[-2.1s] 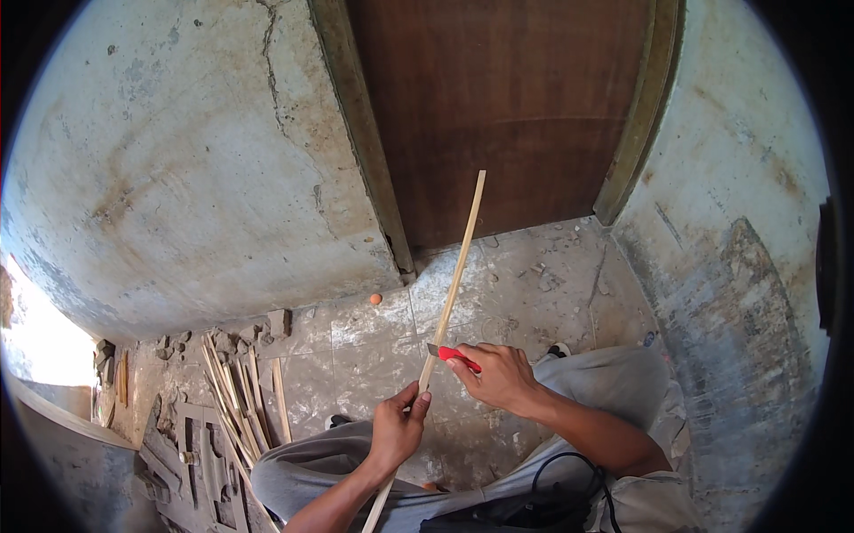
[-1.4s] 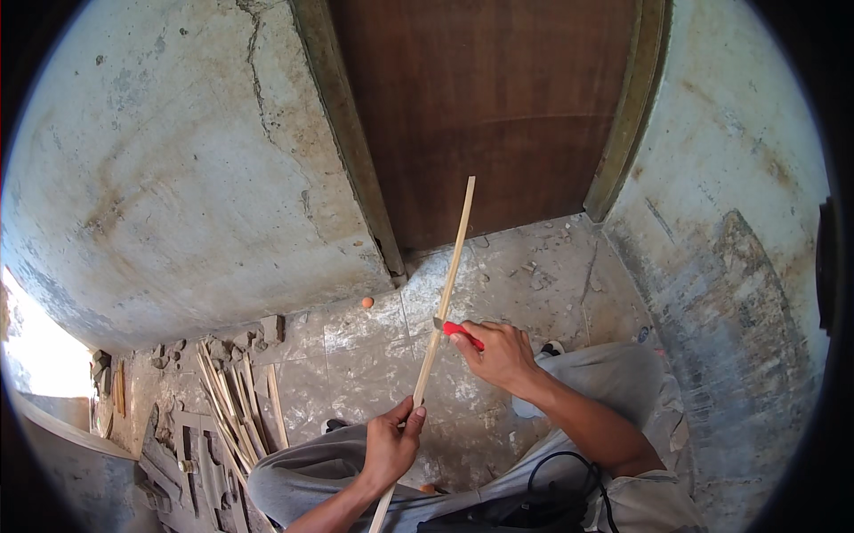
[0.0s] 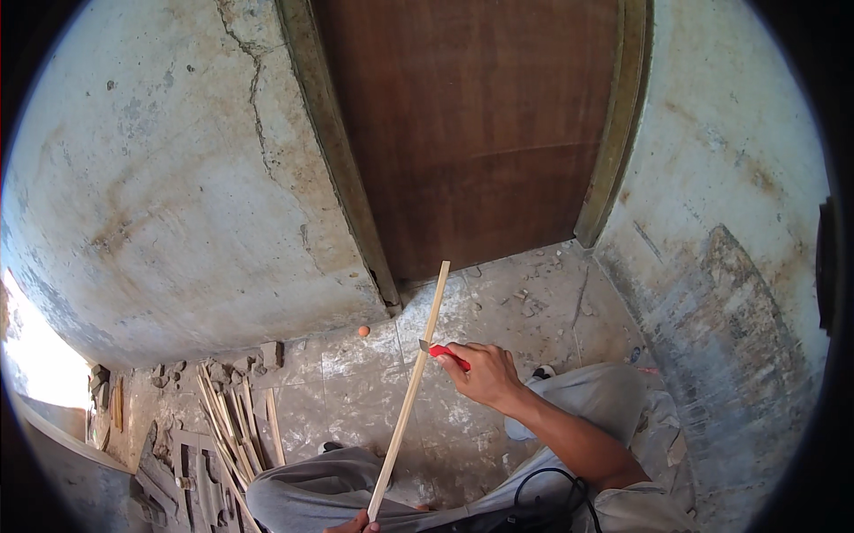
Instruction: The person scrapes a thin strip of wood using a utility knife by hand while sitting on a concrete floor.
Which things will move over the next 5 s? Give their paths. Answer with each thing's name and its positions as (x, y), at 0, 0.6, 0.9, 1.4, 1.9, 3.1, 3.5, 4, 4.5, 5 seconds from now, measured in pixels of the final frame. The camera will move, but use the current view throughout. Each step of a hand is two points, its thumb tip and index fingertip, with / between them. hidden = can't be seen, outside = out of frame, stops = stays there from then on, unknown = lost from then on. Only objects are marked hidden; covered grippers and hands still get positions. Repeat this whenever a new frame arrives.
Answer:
thin wooden strip: (406, 413) (414, 424) (425, 417) (407, 418) (409, 424) (411, 445) (415, 449) (400, 437) (408, 413) (446, 382)
red utility knife: (447, 354) (461, 338) (482, 324) (450, 365) (450, 361) (462, 340) (496, 310) (473, 324) (480, 327) (490, 350)
left hand: (377, 524)/(379, 522) outside outside outside outside outside outside outside outside/(374, 532) (398, 516)/(403, 516)
right hand: (444, 360)/(448, 352) (458, 342)/(461, 335) (479, 325)/(482, 324) (446, 370)/(448, 359) (445, 365)/(450, 356) (458, 344)/(464, 340) (486, 317)/(489, 319) (471, 326)/(467, 327) (474, 330)/(465, 335) (465, 345)/(455, 354)

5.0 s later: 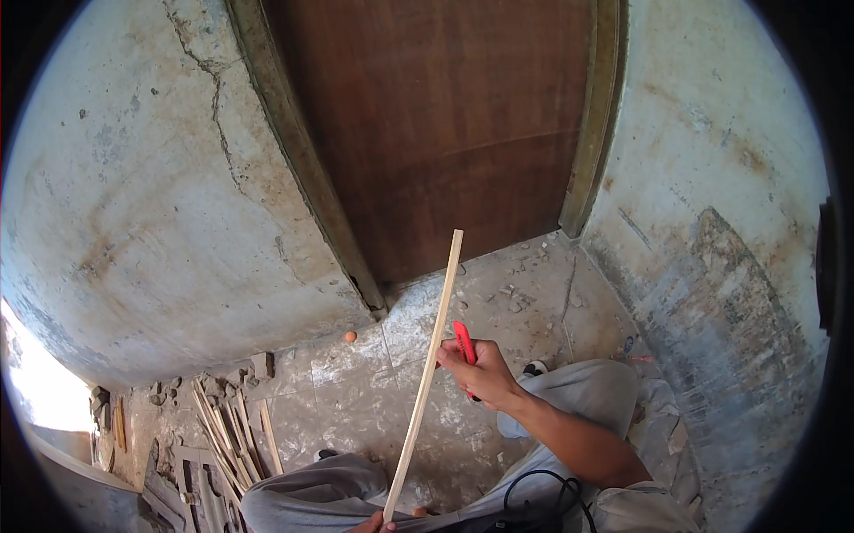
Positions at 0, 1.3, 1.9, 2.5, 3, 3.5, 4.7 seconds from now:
thin wooden strip: (424, 389) (307, 390) (107, 210) (417, 369) (427, 381) (399, 376) (395, 379)
red utility knife: (467, 354) (486, 346) (469, 357) (460, 368) (458, 365) (428, 380) (413, 409)
left hand: (387, 523)/(393, 523) (342, 389)/(333, 369) (164, 326)/(164, 299) (366, 463)/(376, 469) (403, 422)/(413, 424) (384, 421)/(399, 416) (384, 420)/(402, 417)
right hand: (440, 352)/(432, 360) (473, 320)/(470, 329) (444, 342)/(438, 349) (438, 351)/(427, 360) (431, 365)/(429, 369) (423, 390)/(427, 364) (415, 418)/(414, 397)

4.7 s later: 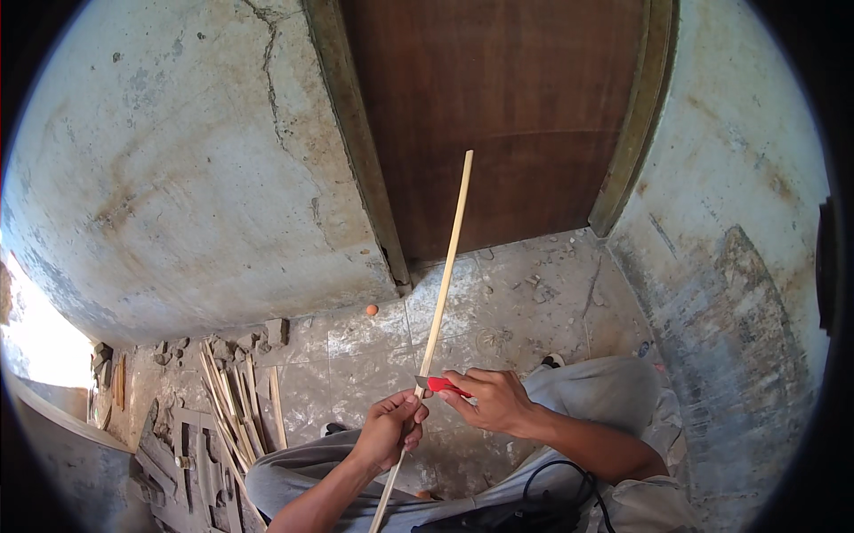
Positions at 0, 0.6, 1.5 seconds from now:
red utility knife: (444, 386) (448, 383) (458, 360)
right hand: (446, 396)/(447, 375) (447, 393)/(451, 374) (456, 368)/(462, 352)

